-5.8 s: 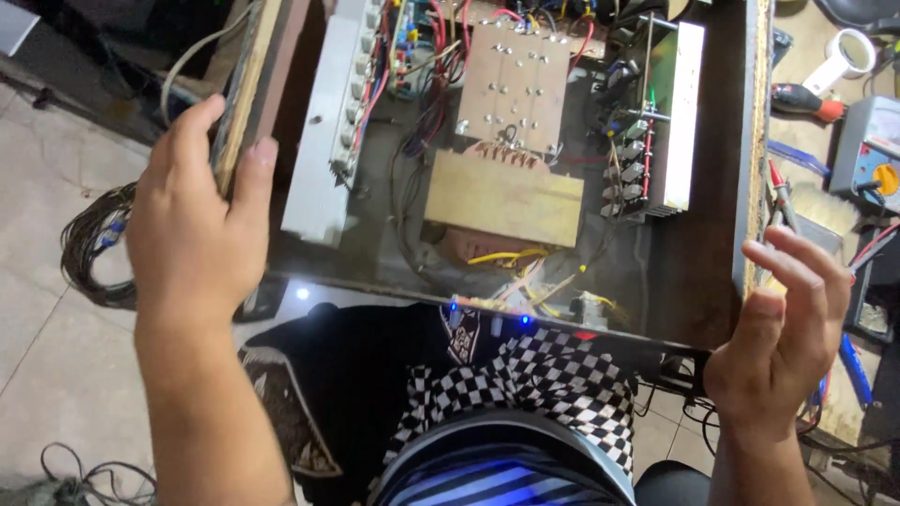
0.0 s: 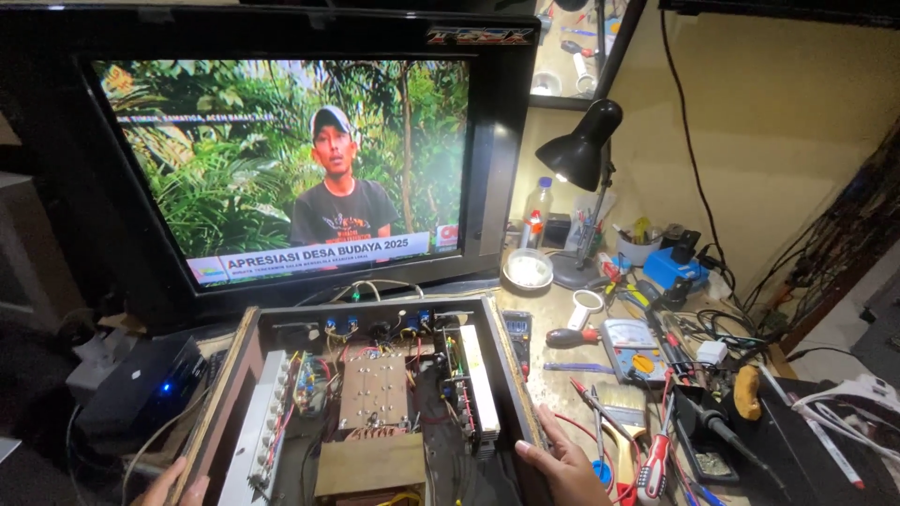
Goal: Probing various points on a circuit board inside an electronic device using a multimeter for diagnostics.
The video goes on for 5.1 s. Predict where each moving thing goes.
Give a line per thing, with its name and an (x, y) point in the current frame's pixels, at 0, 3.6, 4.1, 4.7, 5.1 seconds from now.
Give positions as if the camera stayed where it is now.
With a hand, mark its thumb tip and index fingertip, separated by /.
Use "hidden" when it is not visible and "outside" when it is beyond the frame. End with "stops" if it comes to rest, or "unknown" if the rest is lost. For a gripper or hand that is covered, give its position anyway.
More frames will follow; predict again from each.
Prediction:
open black amplifier chassis: (373, 429) (396, 443) (403, 450) (404, 444) (402, 441)
left hand: (195, 484)/(184, 461) (212, 502)/(193, 479) (213, 503)/(194, 476) (228, 498)/(205, 476) (227, 497)/(205, 475)
right hand: (521, 448)/(531, 412) outside outside outside outside

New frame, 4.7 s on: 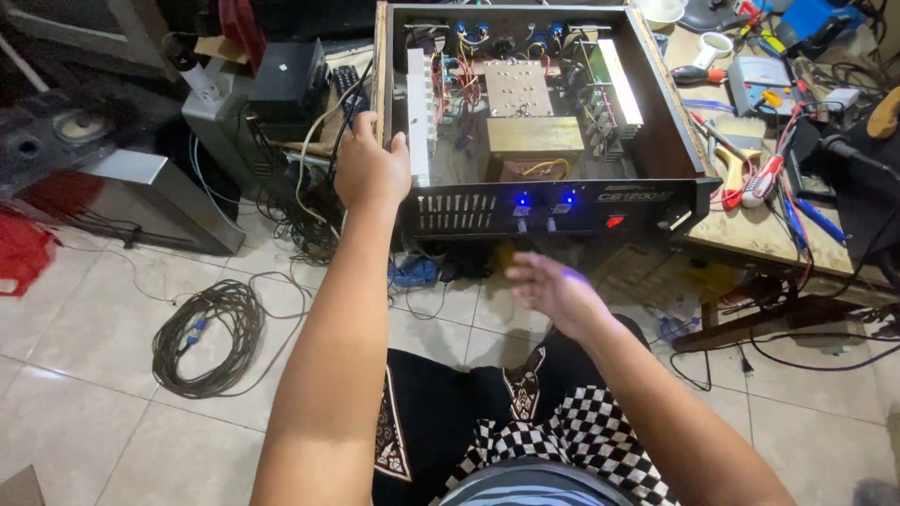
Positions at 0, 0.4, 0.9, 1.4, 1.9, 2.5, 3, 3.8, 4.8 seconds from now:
open black amplifier chassis: (532, 124) (530, 121) (526, 115) (533, 62) stops
cable with blue plug: hidden hidden hidden hidden outside outside outside (470, 3) outside
left hand: (400, 137)/(375, 122) (400, 136)/(375, 121) (399, 127)/(360, 108) (403, 95)/(376, 73) outside (473, 17)/(471, 40) (478, 18)/(477, 39) (481, 16)/(481, 34) (476, 13)/(477, 27)
right hand: (532, 258)/(516, 256) (528, 225)/(509, 230) (541, 224)/(526, 229) unknown

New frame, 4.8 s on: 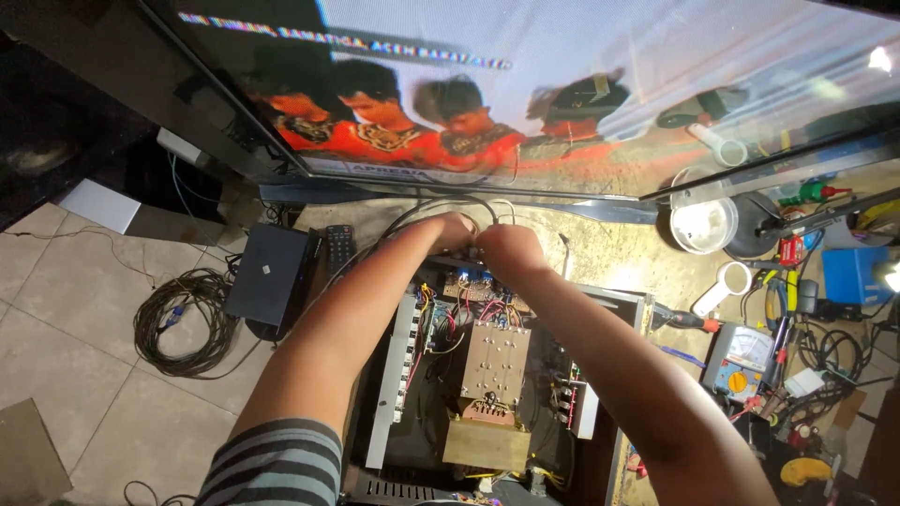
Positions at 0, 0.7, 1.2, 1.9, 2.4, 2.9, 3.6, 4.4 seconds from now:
cable with blue plug: (472, 242) (478, 241) (476, 241) (483, 239) (592, 232) (554, 247) (568, 248) (581, 223)
left hand: (482, 244)/(481, 249) (488, 244)/(478, 248) (487, 242)/(476, 243) (477, 237)/(483, 234) (451, 201)/(448, 205) (541, 241)/(537, 248) (550, 233)/(541, 243) (388, 254)/(371, 244)
right hand: (492, 248)/(494, 250) (520, 260)/(520, 252) (503, 243)/(511, 236) (496, 250)/(504, 238) (581, 240)/(583, 243) (545, 247)/(546, 258) (560, 244)/(551, 241) (578, 231)/(575, 223)

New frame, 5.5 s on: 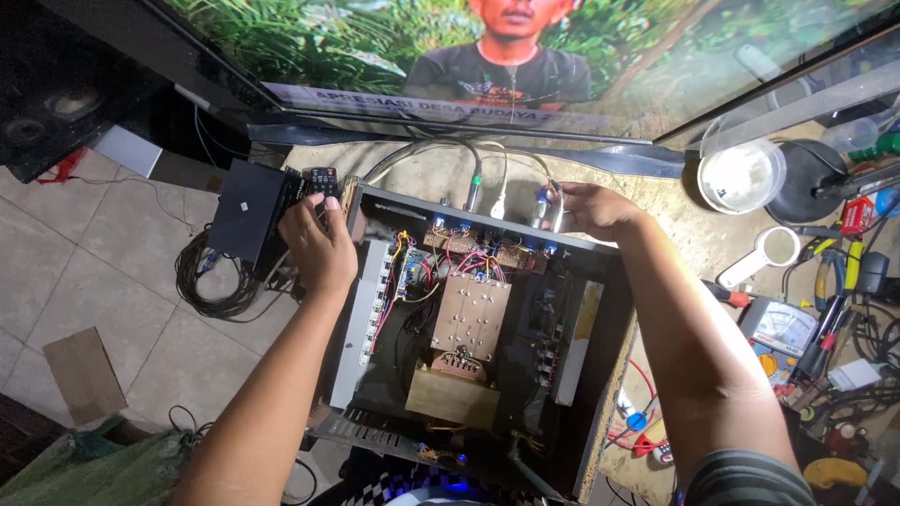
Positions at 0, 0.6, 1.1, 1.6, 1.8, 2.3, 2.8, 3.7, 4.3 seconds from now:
right hand: (554, 194)/(545, 191) (562, 194)/(549, 191) (545, 189)/(540, 190) (542, 205)/(545, 197) (544, 207)/(544, 198) (537, 213)/(541, 201) (535, 213)/(544, 203) (534, 207)/(541, 200) (540, 205)/(547, 200)

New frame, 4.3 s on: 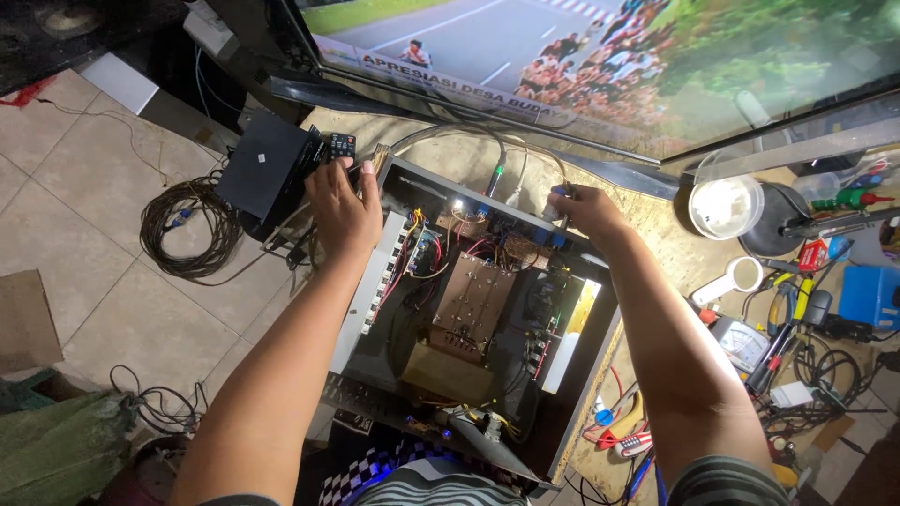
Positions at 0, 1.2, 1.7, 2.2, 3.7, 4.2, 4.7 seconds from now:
cable with blue plug: (560, 197) (559, 204) (560, 204) (558, 205) (554, 216) stops

